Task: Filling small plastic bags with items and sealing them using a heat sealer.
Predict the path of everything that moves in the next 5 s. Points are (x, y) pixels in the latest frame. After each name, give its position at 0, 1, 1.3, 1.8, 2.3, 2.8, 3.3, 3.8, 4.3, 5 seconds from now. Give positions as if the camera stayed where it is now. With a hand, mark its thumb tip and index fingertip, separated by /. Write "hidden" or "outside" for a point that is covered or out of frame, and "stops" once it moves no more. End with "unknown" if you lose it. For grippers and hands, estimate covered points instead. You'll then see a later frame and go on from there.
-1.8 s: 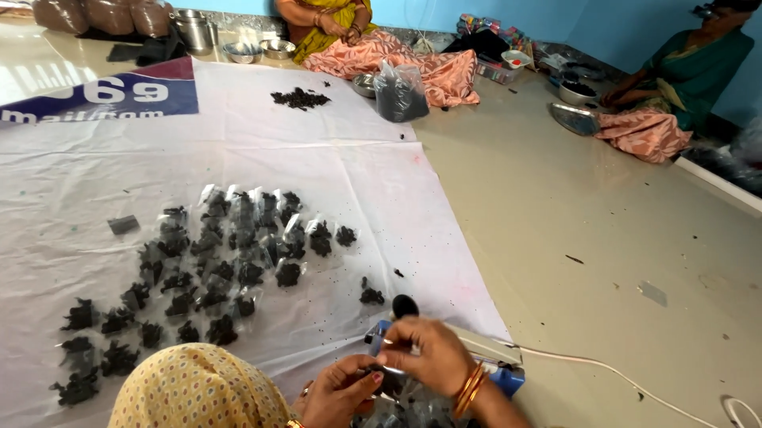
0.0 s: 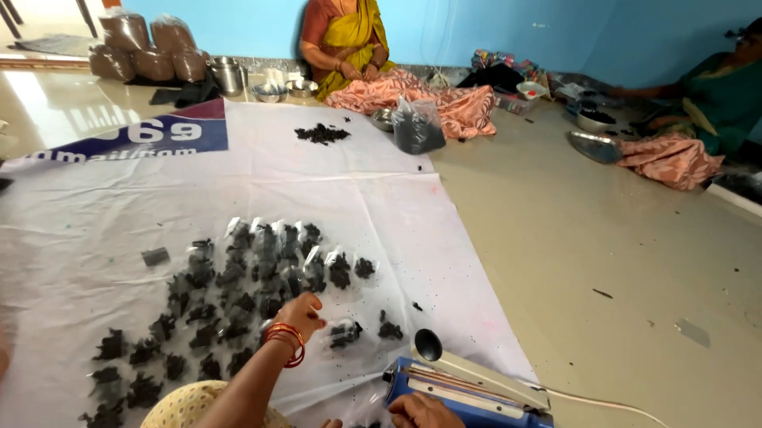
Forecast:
small clear bag of black pieces: (344, 334) (339, 337) (373, 380) outside (429, 409) (428, 413) (437, 413) (428, 397) (432, 410) (435, 416)
left hand: (326, 320)/(318, 309) (325, 335)/(329, 322) (364, 371)/(371, 367) outside (419, 403)/(413, 399) (416, 389)/(417, 395) (426, 397)/(428, 400) (427, 388)/(431, 394) stops
right hand: (396, 422)/(395, 412) (344, 331)/(344, 330) (386, 376)/(381, 364) (422, 427)/(413, 416) (434, 410)/(437, 409) (443, 399)/(440, 401) (450, 396)/(448, 396) (416, 296)/(420, 308) (372, 312)/(389, 334) (375, 314)/(391, 333)

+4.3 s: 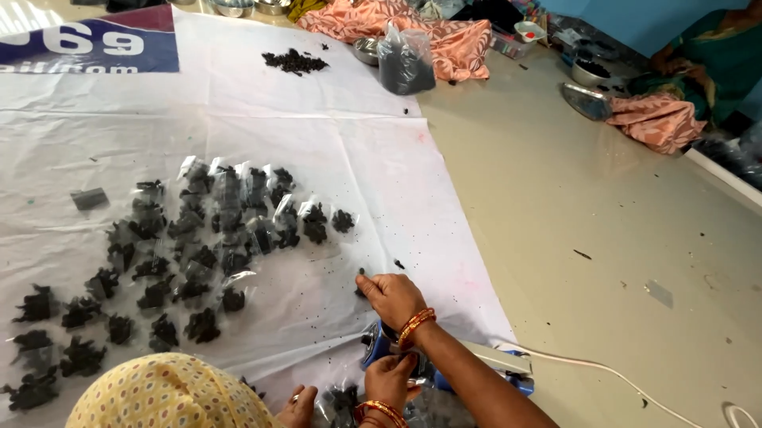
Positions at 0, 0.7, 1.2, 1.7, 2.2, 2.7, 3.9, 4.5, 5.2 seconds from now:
small clear bag of black pieces: (235, 297) (235, 297) (235, 297) (235, 297) (244, 282) (331, 353) (428, 391) (440, 381) (427, 371)
left hand: (411, 353)/(413, 361) (410, 352)/(413, 358) (409, 369)/(410, 368) unknown
right hand: (356, 277)/(373, 300) (360, 279)/(375, 300) (414, 260)/(419, 287) (411, 287)/(411, 301) (403, 296)/(408, 290) (353, 375)/(370, 332) (432, 390)/(440, 374) (450, 369)/(449, 374) (419, 272)/(423, 282)

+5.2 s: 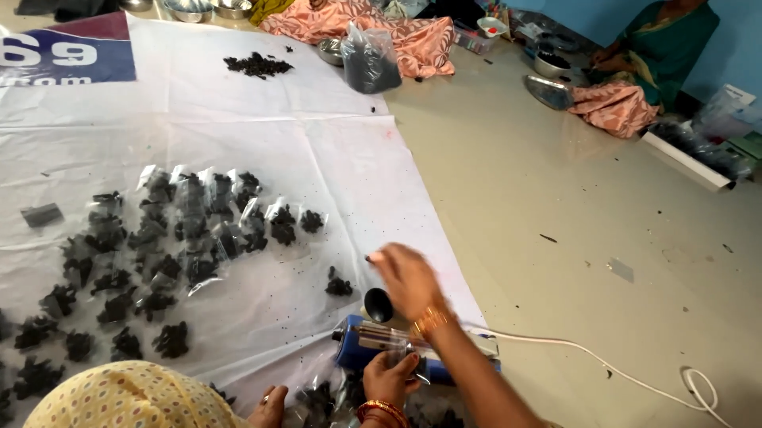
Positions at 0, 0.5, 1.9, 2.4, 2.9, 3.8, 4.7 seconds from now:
blue heat sealer with lever: (417, 347) (425, 347) (419, 354) (414, 334) (434, 336) stops
small clear bag of black pieces: (405, 360) (414, 377) hidden hidden hidden hidden hidden
small clear bag of black pieces: (170, 340) (170, 340) (170, 340) (170, 340) (266, 326) (393, 360) (395, 350)
right hand: (377, 259)/(383, 269) (328, 276)/(350, 296) (383, 281)/(385, 281) (378, 286)/(379, 282) (320, 340)/(320, 306) (398, 366)/(407, 359) (387, 249)/(391, 258)

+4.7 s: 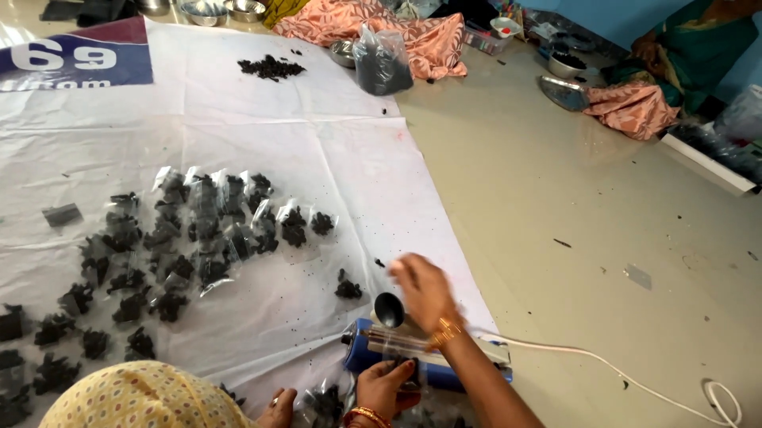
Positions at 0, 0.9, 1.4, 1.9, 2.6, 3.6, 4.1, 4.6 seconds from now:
blue heat sealer with lever: (429, 351) (435, 360) (435, 359) (422, 366) (436, 349) stops
small clear bag of black pieces: (402, 366) (406, 376) (389, 386) (372, 396) hidden hidden hidden hidden
small clear bag of black pieces: (168, 307) (168, 307) (168, 307) (168, 307) (168, 307) (361, 377) (377, 395) (395, 378)
right hand: (394, 264)/(398, 273) (321, 287)/(349, 310) (325, 285)/(348, 308) (382, 264)/(391, 288) (364, 318)/(367, 306) (378, 376)/(378, 354) (384, 403)/(393, 379) (406, 370)/(413, 362)

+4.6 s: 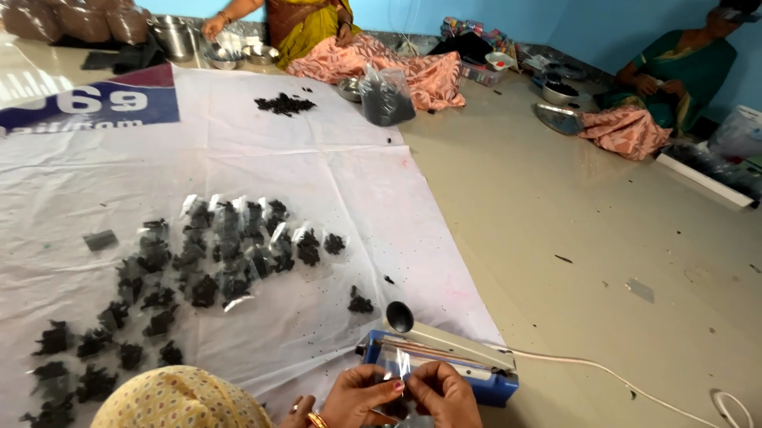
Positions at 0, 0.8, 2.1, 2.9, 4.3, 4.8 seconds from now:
blue heat sealer with lever: (443, 361) (443, 361) (435, 376) (434, 370) (439, 358) (439, 358)
small clear bag of black pieces: (399, 386) (412, 378) (410, 394) (413, 396) hidden hidden
left hand: (399, 388)/(398, 384) (415, 378)/(417, 381) (414, 378)/(414, 383) (408, 393)/(404, 395) (355, 379)/(354, 351) (241, 286)/(247, 272)
right hand: (410, 379)/(416, 373) (431, 299)/(435, 302) (328, 302)/(353, 320) (373, 280)/(383, 301) unknown

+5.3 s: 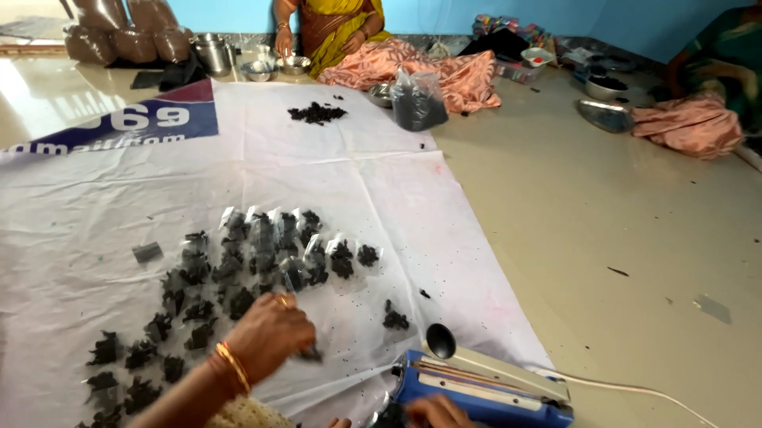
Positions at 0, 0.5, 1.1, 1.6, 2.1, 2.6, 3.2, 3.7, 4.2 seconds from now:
blue heat sealer with lever: (488, 385) (488, 385) (488, 385) (488, 385) (488, 385) (473, 398) (484, 400) (474, 398) (481, 403)
small clear bag of black pieces: (307, 348) outside outside (455, 425) (460, 409) (452, 409) (452, 411) stops
left hand: (310, 344)/(307, 345) outside/(409, 397) outside (441, 409)/(446, 410) (455, 407)/(455, 407) (457, 396)/(459, 401) (456, 393)/(457, 392) (454, 397)/(450, 404) (455, 400)/(453, 403)
right hand: (405, 426)/(407, 403) outside outside (464, 417)/(466, 415) (491, 352)/(497, 349) (380, 313)/(399, 338) (373, 324)/(392, 345) (377, 318)/(392, 337) (373, 325)/(390, 345)

